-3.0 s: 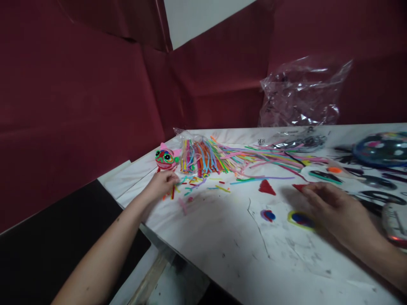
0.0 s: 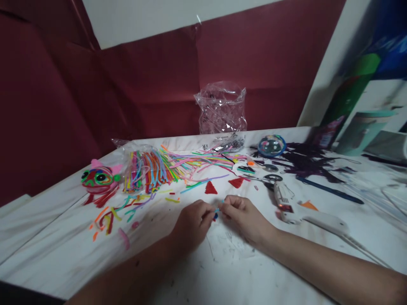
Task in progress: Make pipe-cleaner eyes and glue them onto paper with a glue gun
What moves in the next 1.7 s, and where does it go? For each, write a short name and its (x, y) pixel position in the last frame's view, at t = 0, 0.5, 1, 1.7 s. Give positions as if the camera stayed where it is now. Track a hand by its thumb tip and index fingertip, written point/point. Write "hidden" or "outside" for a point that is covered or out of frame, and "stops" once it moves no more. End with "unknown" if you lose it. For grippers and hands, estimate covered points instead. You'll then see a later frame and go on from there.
left hand: (212, 214)/(214, 219) (212, 212)/(212, 217) (210, 208)/(207, 209) unknown
right hand: (216, 206)/(228, 215) (218, 199)/(224, 213) (215, 209)/(217, 214) (216, 218)/(215, 226)

